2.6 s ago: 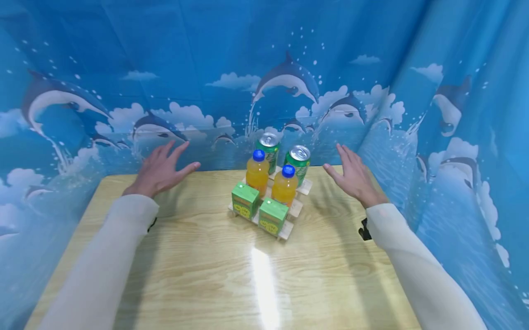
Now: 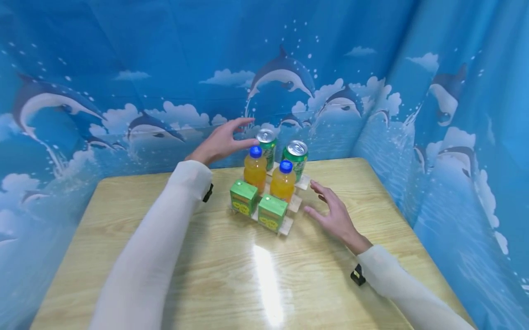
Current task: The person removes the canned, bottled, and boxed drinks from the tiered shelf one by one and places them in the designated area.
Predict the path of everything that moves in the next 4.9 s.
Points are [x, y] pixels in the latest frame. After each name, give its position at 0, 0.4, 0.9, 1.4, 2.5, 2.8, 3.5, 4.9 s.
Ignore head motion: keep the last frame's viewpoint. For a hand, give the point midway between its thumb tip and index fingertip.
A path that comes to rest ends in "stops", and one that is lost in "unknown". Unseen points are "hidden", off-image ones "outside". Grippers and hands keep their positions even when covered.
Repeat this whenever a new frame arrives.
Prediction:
green soda can: [266, 146] [266, 146] [266, 146] [267, 147] [244, 141] [231, 143] [202, 154] [158, 174]
left hand: [256, 131] [262, 131] [268, 136] [268, 137] [246, 130] [233, 132] [202, 142] [152, 160]
right hand: [308, 195] [303, 202] [297, 206] stops

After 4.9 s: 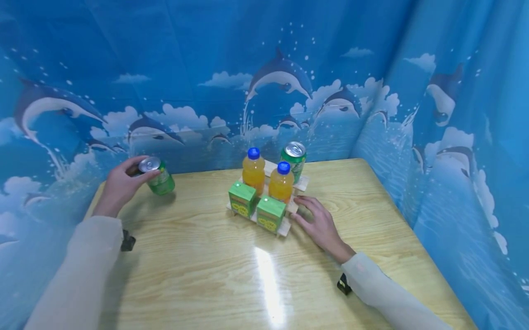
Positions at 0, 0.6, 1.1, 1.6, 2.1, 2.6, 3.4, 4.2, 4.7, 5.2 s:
green soda can: [157, 176] [141, 185] [137, 193] [135, 197] stops
left hand: [151, 162] [133, 172] [127, 179] [127, 184] [125, 185] unknown

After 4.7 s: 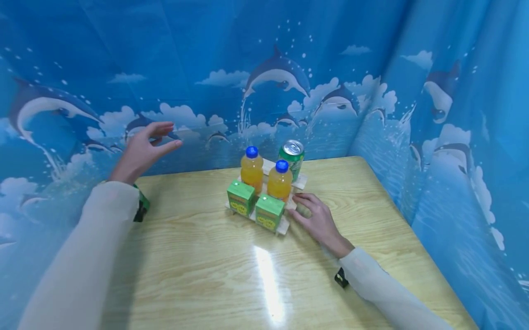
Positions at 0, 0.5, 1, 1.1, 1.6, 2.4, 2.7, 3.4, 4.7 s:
left hand: [177, 131] [212, 126] [234, 124] [237, 124] [262, 126] [285, 134] [288, 136] [295, 146] [294, 152]

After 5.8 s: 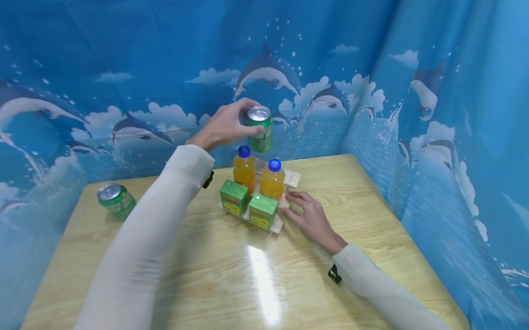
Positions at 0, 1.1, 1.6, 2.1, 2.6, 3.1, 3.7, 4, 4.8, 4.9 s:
green soda can: [260, 128] [211, 131] [193, 140] [174, 149] [160, 157] [146, 167] [145, 176] [146, 179] [155, 186] [156, 187]
left hand: [262, 118] [210, 121] [193, 128] [172, 137] [157, 146] [140, 154] [139, 164] [142, 168] [150, 176] [150, 177]

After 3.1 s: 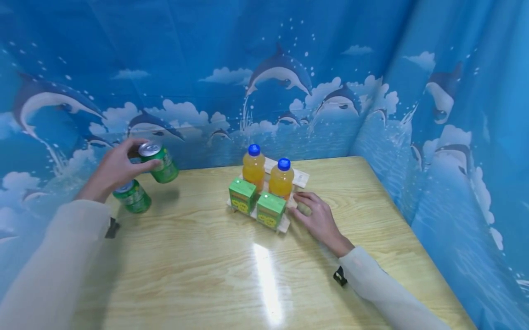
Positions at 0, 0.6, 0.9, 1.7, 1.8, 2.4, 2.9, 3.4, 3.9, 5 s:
green soda can: [159, 162] [157, 171] [159, 174] [167, 181] stops
left hand: [153, 150] [152, 160] [154, 163] [162, 172] [162, 173] [163, 174] [162, 174] [163, 172] [172, 160] [227, 151]

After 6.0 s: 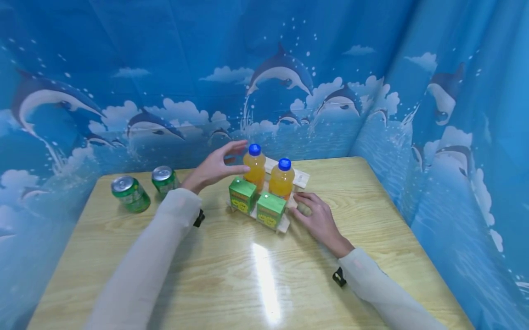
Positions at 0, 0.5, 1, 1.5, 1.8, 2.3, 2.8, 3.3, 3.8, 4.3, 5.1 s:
orange drink bottle with blue cap: [255, 167] [254, 166] [254, 166] [254, 167] [252, 164] [243, 159] [234, 153] [220, 152] [206, 156] [193, 159] [175, 169]
left hand: [248, 154] [255, 160] [256, 163] [256, 162] [253, 160] [244, 153] [234, 147] [220, 145] [205, 148] [193, 152] [173, 160]

